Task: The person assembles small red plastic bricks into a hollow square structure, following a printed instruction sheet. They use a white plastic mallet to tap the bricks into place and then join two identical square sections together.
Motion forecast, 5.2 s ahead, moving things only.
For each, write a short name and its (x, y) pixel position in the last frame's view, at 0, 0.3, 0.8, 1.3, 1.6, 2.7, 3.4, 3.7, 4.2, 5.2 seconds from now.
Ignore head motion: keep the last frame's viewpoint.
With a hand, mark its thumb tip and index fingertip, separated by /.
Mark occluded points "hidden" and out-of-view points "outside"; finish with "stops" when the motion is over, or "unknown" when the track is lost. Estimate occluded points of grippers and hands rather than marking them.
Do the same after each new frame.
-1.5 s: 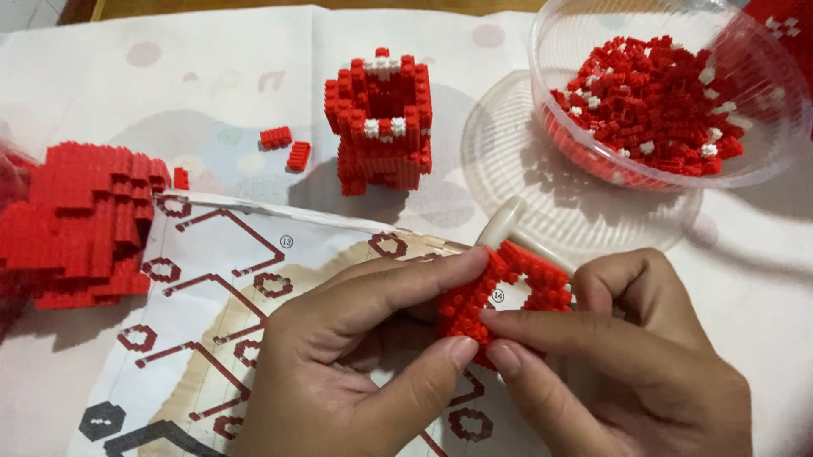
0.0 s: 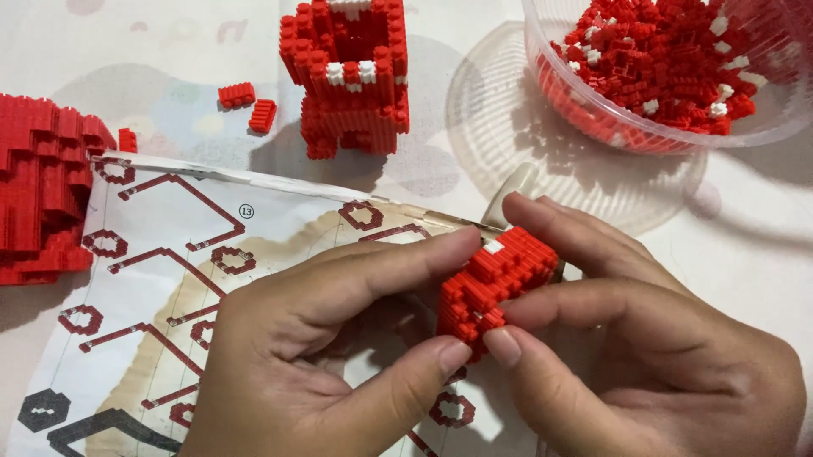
left hand: (466, 351)/(469, 241) (468, 348)/(473, 247) (460, 352)/(473, 247) (458, 343)/(469, 240) (459, 340)/(471, 236) (477, 343)/(479, 249) (459, 326)/(467, 244) (454, 325)/(466, 249) (460, 323)/(475, 253) (465, 324)/(486, 268)
right hand: (497, 330)/(509, 314) (490, 340)/(502, 321) (493, 343)/(508, 312) (497, 338)/(509, 302) (497, 332)/(503, 299) (492, 320)/(490, 291) (484, 323)/(486, 299) (483, 323)/(489, 296) (482, 322)/(484, 294) (476, 327)/(479, 294)

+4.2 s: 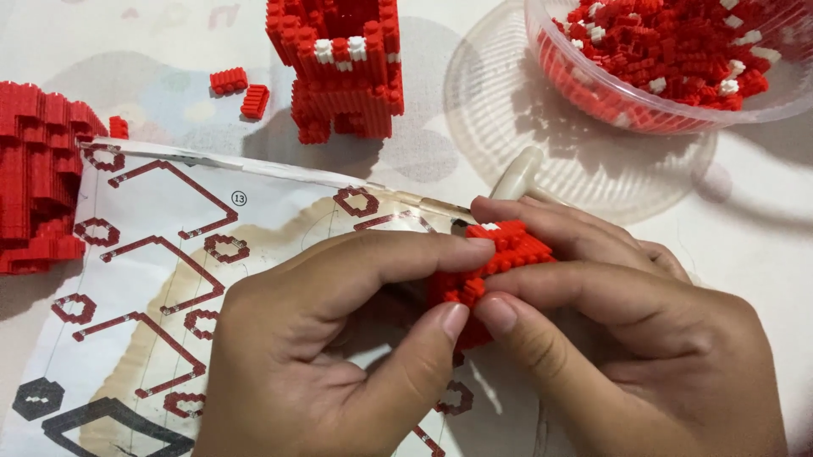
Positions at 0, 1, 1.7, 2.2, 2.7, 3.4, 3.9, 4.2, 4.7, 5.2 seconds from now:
left hand: (455, 312)/(470, 239) (459, 312)/(481, 254) (449, 312)/(475, 257) (452, 336)/(486, 262) (453, 339)/(482, 261) (457, 337)/(481, 260) (455, 339)/(485, 265) (461, 341)/(486, 264) (465, 339)/(484, 257) (465, 339)/(489, 262)
right hand: (480, 312)/(481, 283) (473, 316)/(476, 283) (473, 323)/(480, 295) (477, 324)/(481, 304) (478, 321)/(482, 305) (483, 330)/(488, 306) (483, 328)/(485, 303) (484, 326)/(490, 303) stops

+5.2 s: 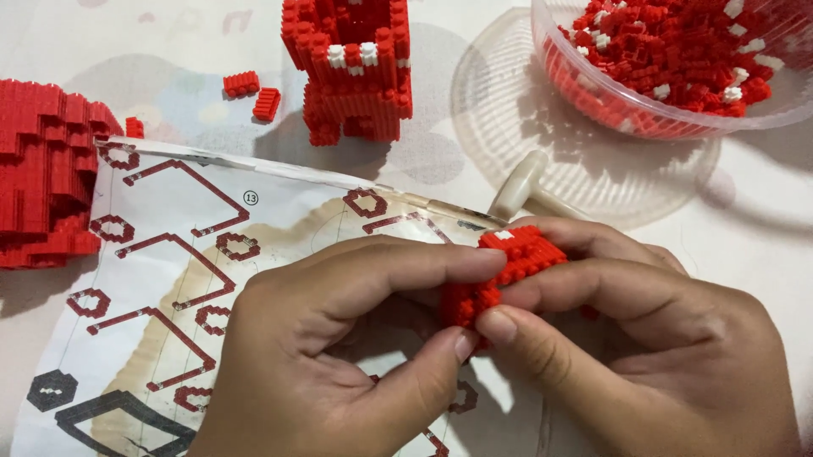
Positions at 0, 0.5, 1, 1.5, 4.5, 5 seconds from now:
red brick ring with white piece: (497, 275) (494, 274) (502, 273) (502, 272) (515, 309) (515, 317)
thin red brick ring: (520, 272) (519, 272) (526, 275) (524, 276) (536, 314) (533, 319)
left hand: (470, 334)/(494, 260) (468, 331)/(491, 258) (473, 334)/(494, 268) (477, 340)/(494, 270) (462, 324)/(485, 296) (469, 341)/(500, 314)
right hand: (491, 324)/(498, 298) (489, 322)/(501, 293) (485, 330)/(494, 311) (490, 332)/(504, 314) (730, 230)/(734, 227) unknown

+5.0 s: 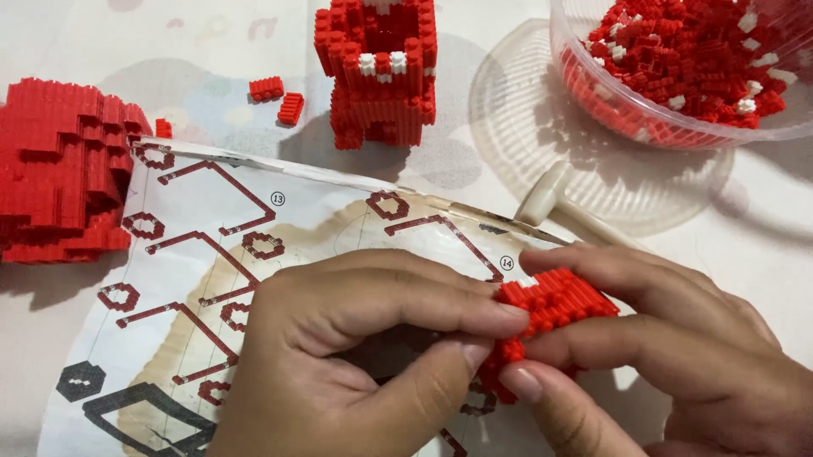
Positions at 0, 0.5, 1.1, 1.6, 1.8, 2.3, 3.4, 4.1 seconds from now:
red brick ring with white piece: (536, 320) (533, 312) (506, 296) (525, 274) (496, 293) (476, 300) (476, 310) (479, 320)
thin red brick ring: (554, 322) (553, 318) (519, 307) (533, 277) (502, 291) (482, 296) (490, 305) (500, 326)
left hand: (490, 343)/(522, 317) (481, 353)/(521, 334) (469, 310)/(449, 276) (495, 342)/(442, 314) (481, 362)/(406, 349) (455, 362)/(326, 380) (468, 367)/(390, 282) (458, 404)/(446, 232)

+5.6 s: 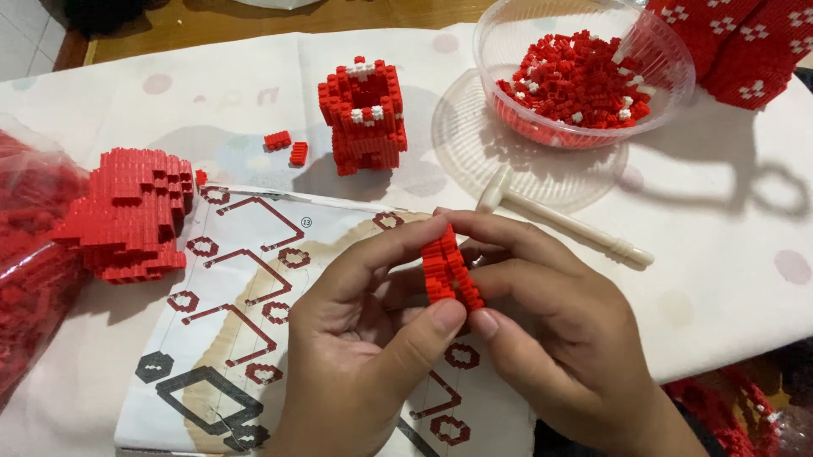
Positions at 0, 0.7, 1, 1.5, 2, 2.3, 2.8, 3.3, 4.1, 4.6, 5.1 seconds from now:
red brick ring with white piece: (438, 269) (428, 279) (425, 277) (479, 319) (498, 347) (458, 321) (385, 295) (365, 276) stops
thin red brick ring: (461, 269) (458, 271) (453, 268) (502, 316) (528, 326) (532, 301) (468, 296) (457, 305) stops
left hand: (455, 307)/(439, 226) (450, 319)/(424, 242) (451, 321)/(418, 240) (511, 367)/(488, 317) (532, 392)/(523, 386) (504, 380)/(453, 320) (404, 337)/(359, 270) (344, 284)/(358, 234) (455, 340)/(449, 332) (453, 350)/(457, 339) (447, 348)/(451, 348)
right hand: (476, 314)/(439, 292) (481, 310)/(452, 289) (472, 312)/(452, 284) (516, 367)/(491, 329) (546, 360)/(509, 360) (567, 345)/(528, 327) (436, 329)/(461, 310) (505, 364)/(458, 282) (481, 349)/(481, 331) (483, 360)/(486, 338) (483, 359)/(479, 339)

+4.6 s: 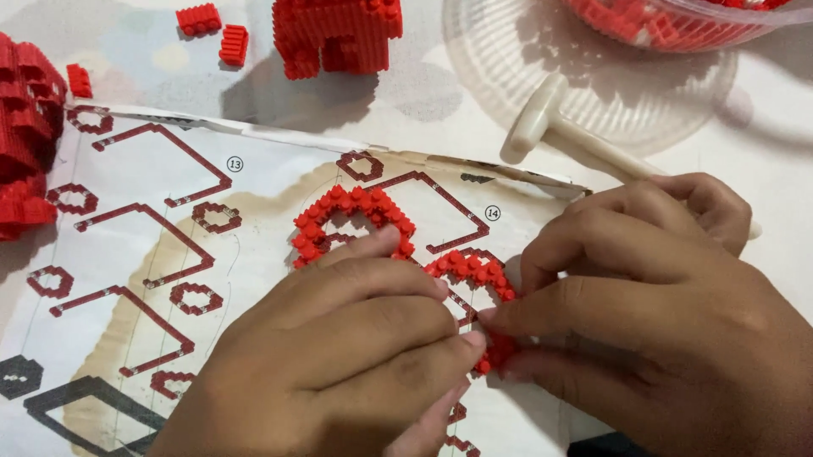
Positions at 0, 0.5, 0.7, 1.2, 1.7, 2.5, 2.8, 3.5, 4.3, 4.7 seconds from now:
thin red brick ring: (470, 307) (467, 306) (469, 305) (469, 307) (473, 311) (486, 301) (486, 314) (479, 316) (477, 327) (476, 319)
white plastic mallet: (615, 157) (615, 157) (615, 157) (615, 157) (615, 157) (615, 157) (637, 172) (598, 406) hidden hidden
left hand: (462, 369)/(469, 357) (453, 368)/(459, 369) (460, 381)/(475, 363) (459, 387)/(470, 371) (479, 373)/(447, 392) (455, 385)/(471, 316) (445, 342)/(461, 322) (456, 336)/(458, 315) (456, 348)/(458, 323) (458, 343)/(460, 319)
right hand: (499, 369)/(506, 339) (500, 367)/(496, 338) (499, 366)/(498, 341) (499, 365)/(512, 343) (503, 353)/(508, 338) (727, 222)/(773, 138) (708, 217)/(721, 204) outside outside outside

